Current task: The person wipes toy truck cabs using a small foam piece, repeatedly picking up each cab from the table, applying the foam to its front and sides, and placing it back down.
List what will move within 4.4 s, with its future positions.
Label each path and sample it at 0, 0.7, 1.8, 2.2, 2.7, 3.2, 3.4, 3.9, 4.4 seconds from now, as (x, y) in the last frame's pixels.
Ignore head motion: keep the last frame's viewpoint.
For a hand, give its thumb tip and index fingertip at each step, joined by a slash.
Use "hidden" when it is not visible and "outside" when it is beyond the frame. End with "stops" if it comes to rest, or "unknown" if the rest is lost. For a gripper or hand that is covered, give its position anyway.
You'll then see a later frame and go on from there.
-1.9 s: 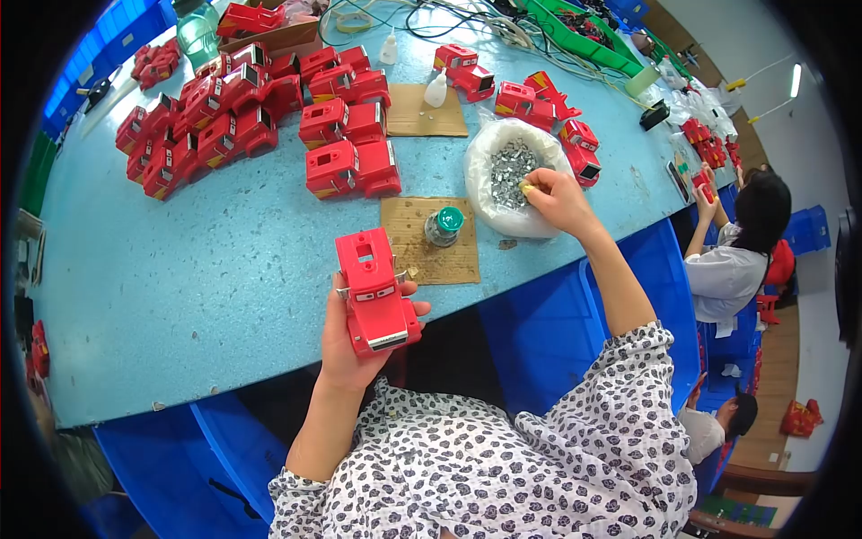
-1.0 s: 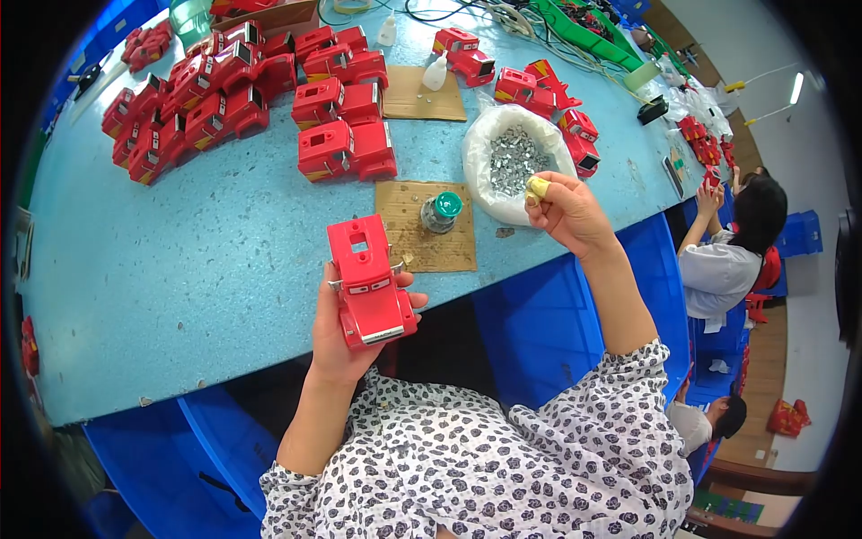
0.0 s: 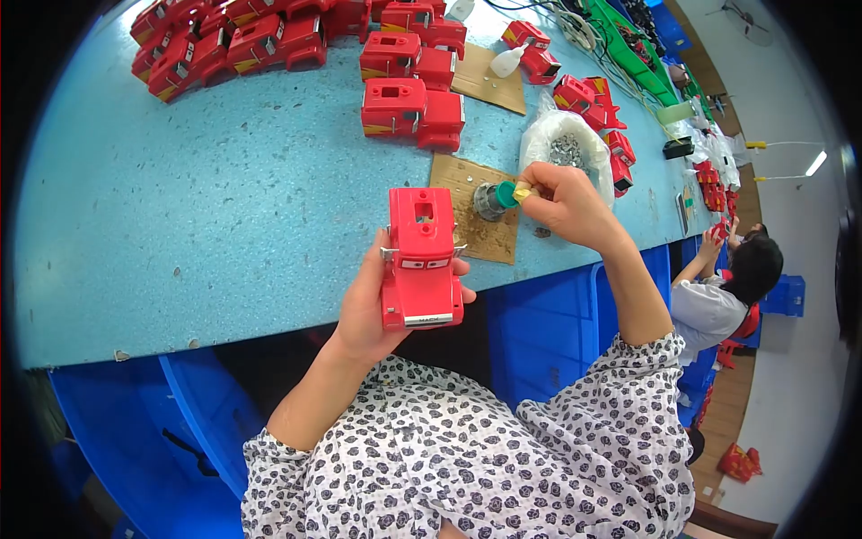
red toy truck cab: (423, 259) (442, 291) (453, 289) (477, 298) (431, 318) (444, 314) (449, 316) (429, 310) (412, 282)
left hand: (372, 232)/(442, 234) (388, 260)/(444, 248) (444, 272)/(485, 267) (450, 266)/(499, 266) (386, 270)/(441, 265) (397, 272)/(446, 269) (401, 274)/(450, 270) (384, 271)/(433, 269) (363, 255)/(423, 247)
right hand: (526, 203)/(530, 201) (499, 327)/(494, 325) (526, 357)/(525, 348) (526, 353)/(532, 340) (484, 325)/(480, 314) (485, 326)/(486, 318) (490, 325)/(489, 320) (481, 317)/(479, 301) (492, 320)/(491, 296)

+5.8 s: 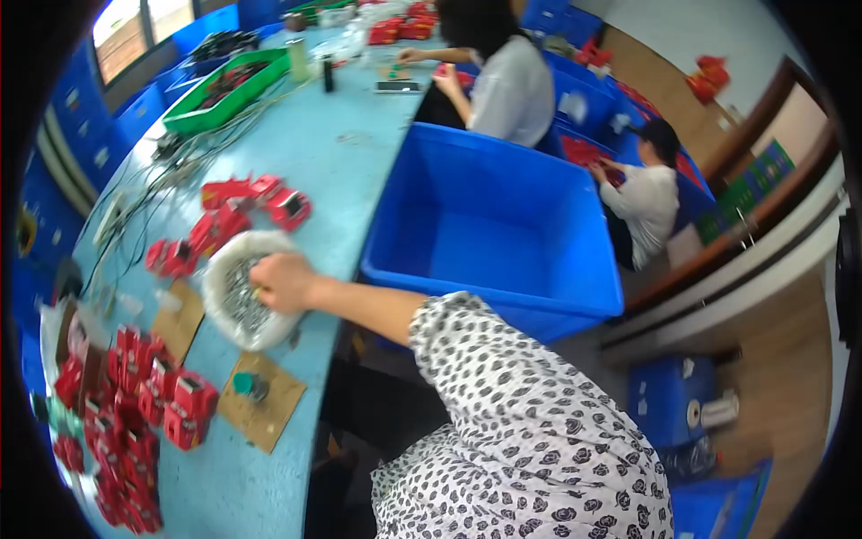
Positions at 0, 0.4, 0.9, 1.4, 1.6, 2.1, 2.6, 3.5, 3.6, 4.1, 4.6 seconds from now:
red toy truck cab: (190, 410) (187, 408) (185, 410) (187, 414) (186, 413) (188, 409) (172, 435) (185, 478) (183, 482) (171, 502) (174, 502)

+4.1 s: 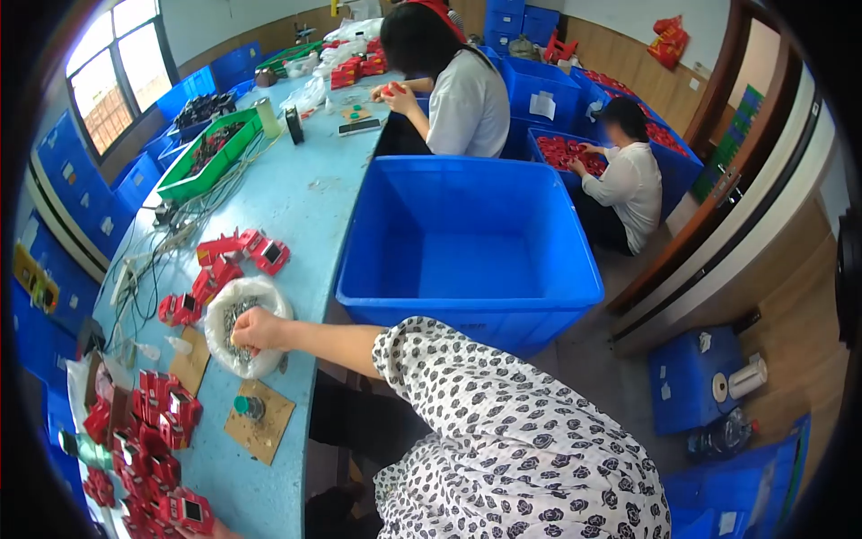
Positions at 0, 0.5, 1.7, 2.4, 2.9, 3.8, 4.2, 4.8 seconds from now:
red toy truck cab: (186, 511) (190, 510) (192, 508) (193, 512) (191, 514) (256, 489) (251, 485) (257, 478)
left hand: (168, 521)/(161, 506) (176, 497)/(161, 497) (194, 492)/(171, 489) (178, 523)/(175, 496) (180, 529)/(173, 498) (242, 502)/(242, 472) (240, 496)/(243, 471) (245, 486)/(246, 462)
right hand: (232, 341)/(237, 345) (234, 342)/(237, 347) (502, 225)/(489, 234) (377, 310)/(380, 335) (238, 400)/(235, 398) (238, 402)/(235, 399) (282, 494)/(268, 494) (294, 489)/(278, 494)

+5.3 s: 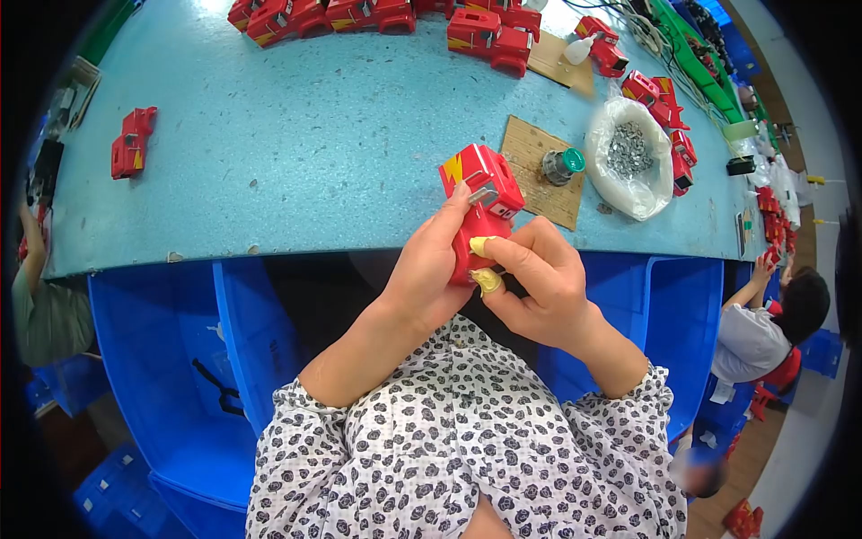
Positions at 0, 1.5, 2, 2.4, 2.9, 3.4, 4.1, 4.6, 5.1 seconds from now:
red toy truck cab: (481, 206) (451, 85) (435, 81) (425, 78) (459, 96) (460, 107) (471, 163) stops
left hand: (457, 186)/(495, 188) (437, 44)/(464, 41) (393, 40)/(419, 41) (425, 67)/(436, 45) (433, 67)/(484, 84) (436, 83)/(483, 95) (437, 142)/(499, 148) (435, 140)/(490, 143) unknown
right hand: (490, 275)/(484, 247) (645, 235)/(654, 227) (652, 346)/(663, 354) (636, 343)/(641, 344) (644, 177)/(648, 166) (634, 166)/(633, 163) (641, 166)/(635, 165) (642, 174)/(634, 165) (641, 179)/(638, 167)

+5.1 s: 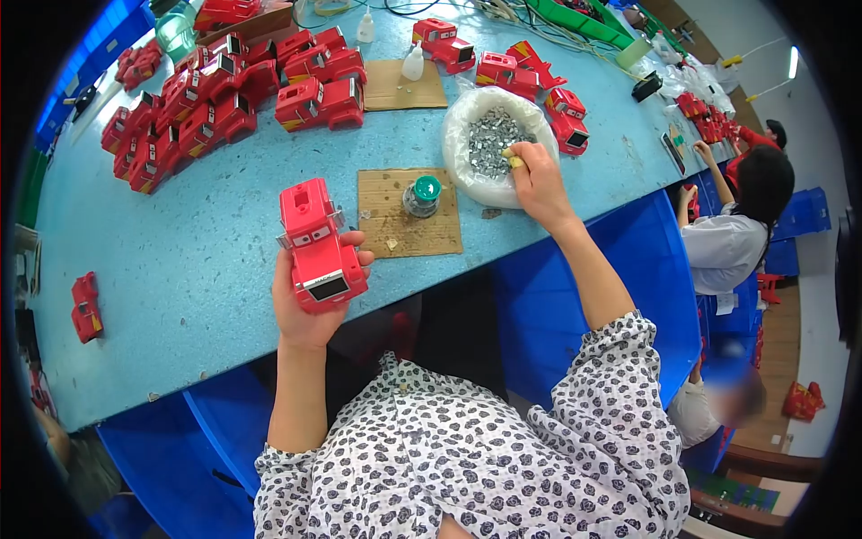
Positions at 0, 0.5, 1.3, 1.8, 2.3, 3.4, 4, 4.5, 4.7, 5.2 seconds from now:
red toy truck cab: (319, 246) (320, 247) (321, 247) (348, 266) (320, 246) (307, 258) (311, 251) stops
right hand: (519, 163)/(510, 153) (538, 155)/(537, 146) (575, 178)/(575, 171) (585, 141)/(577, 144) (508, 150)/(503, 143) (508, 142)/(500, 144) (510, 138)/(506, 142) (515, 136)/(509, 136) (520, 136)/(513, 133) (522, 137)/(511, 133)

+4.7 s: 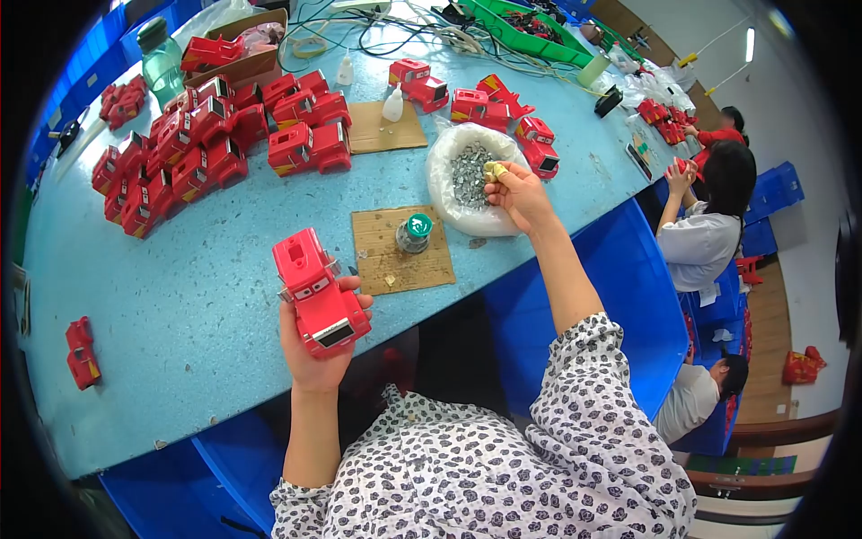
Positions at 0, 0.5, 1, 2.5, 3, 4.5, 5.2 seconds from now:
red toy truck cab: (318, 292) (319, 291) (319, 290) (315, 293) (320, 289) (274, 312) (263, 314)
left hand: (279, 295)/(327, 264) (285, 290)/(330, 259) (282, 291)/(328, 261) (278, 293)/(324, 265) (281, 290)/(332, 263) (240, 326)/(273, 284) (234, 326)/(260, 282)
right hand: (497, 167)/(490, 165) (500, 168)/(489, 166) (490, 166)/(487, 163) (422, 157)/(405, 167) (407, 154)/(400, 156) (418, 165)/(412, 156) (412, 166)/(409, 160)

